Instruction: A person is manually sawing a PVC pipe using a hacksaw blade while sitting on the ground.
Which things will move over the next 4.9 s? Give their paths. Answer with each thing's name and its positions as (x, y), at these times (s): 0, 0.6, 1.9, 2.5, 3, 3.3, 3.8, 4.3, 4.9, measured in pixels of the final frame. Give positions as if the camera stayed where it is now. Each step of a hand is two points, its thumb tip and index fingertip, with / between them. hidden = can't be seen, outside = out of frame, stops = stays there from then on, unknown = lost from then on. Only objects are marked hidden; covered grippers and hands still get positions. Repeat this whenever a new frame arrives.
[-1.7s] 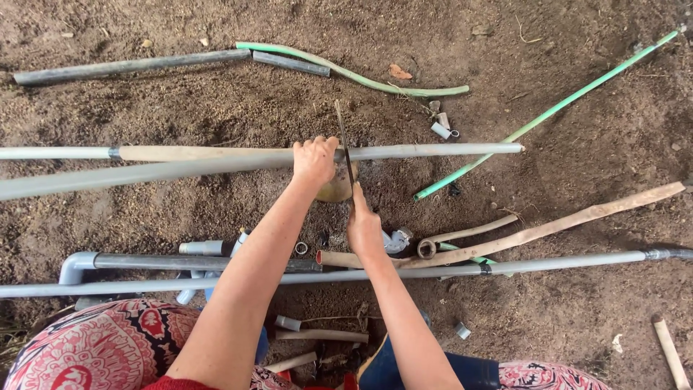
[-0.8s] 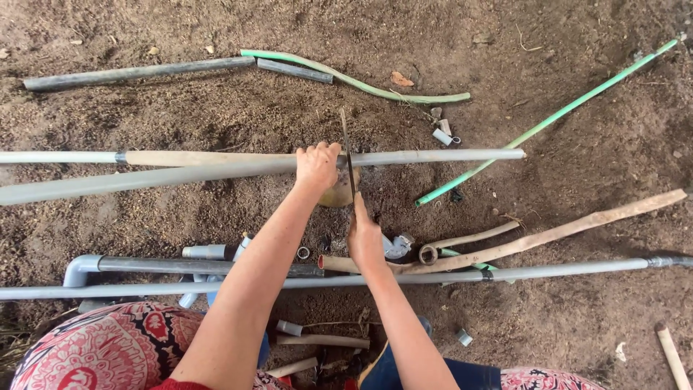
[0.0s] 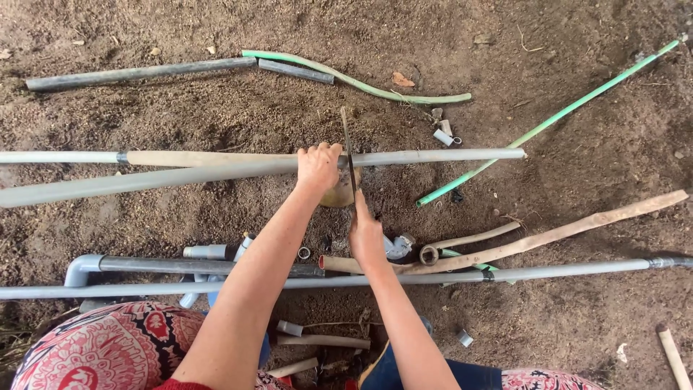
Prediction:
long gray PVC pipe: (263, 167) (265, 165) (265, 167) (263, 169) (249, 168) (258, 177) (258, 177) (243, 169) (273, 163)
hacksaw: (350, 160) (353, 167) (353, 172) (354, 174) (350, 175) (350, 176) (348, 176) (344, 179) (351, 175)
left hand: (326, 164)/(332, 158) (333, 168)/(333, 158) (332, 168)/(333, 159) (331, 168)/(331, 158) (315, 167)/(318, 157) (303, 151)/(301, 143) (281, 137)/(273, 105) (326, 172)/(321, 159) (338, 164)/(336, 156)
right hand: (354, 215)/(354, 191) (357, 223)/(357, 201) (356, 229)/(358, 203) (356, 228)/(359, 203) (352, 229)/(355, 202) (354, 226)/(357, 202) (349, 223)/(357, 196) (350, 227)/(354, 202) (355, 231)/(360, 206)

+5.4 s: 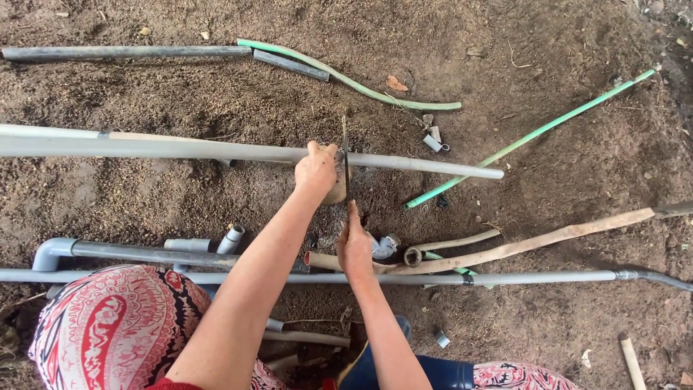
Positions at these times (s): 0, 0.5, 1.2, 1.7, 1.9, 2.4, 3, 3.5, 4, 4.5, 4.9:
hacksaw: (346, 170) (356, 171) (356, 168) (383, 160) (361, 169) (358, 170) (355, 178) (355, 177) (354, 177) (353, 175) (351, 170)
right hand: (344, 225)/(349, 201) (353, 226)/(358, 203) (361, 220)/(364, 195) (382, 213)/(392, 189) (363, 222)/(367, 199) (356, 224)/(362, 199) (352, 227)/(361, 206) (353, 228)/(360, 206) (350, 230)/(357, 208) (349, 225)/(356, 203) (351, 220)/(355, 198)

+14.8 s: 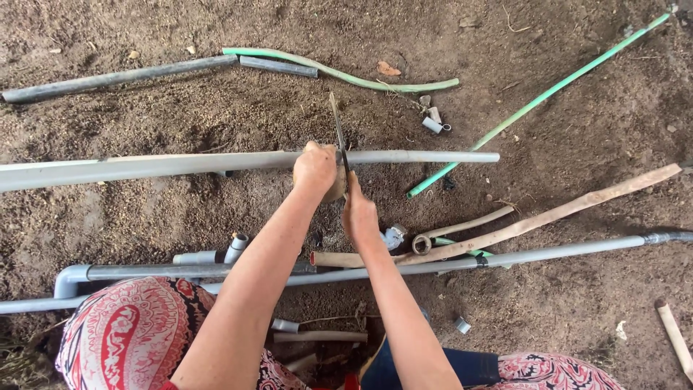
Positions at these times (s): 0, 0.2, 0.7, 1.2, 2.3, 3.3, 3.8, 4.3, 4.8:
hacksaw: (342, 145) (345, 164) (346, 157) (342, 147) (346, 159) (343, 149) (345, 149) (344, 156) (346, 169)
right hand: (348, 197)/(348, 174) (348, 213)/(350, 188) (351, 209)/(352, 187) (348, 199)/(349, 176) (347, 209)/(351, 187) (347, 199)/(347, 177) (345, 197)/(346, 173) (348, 208)/(349, 186) (347, 217)/(350, 194)

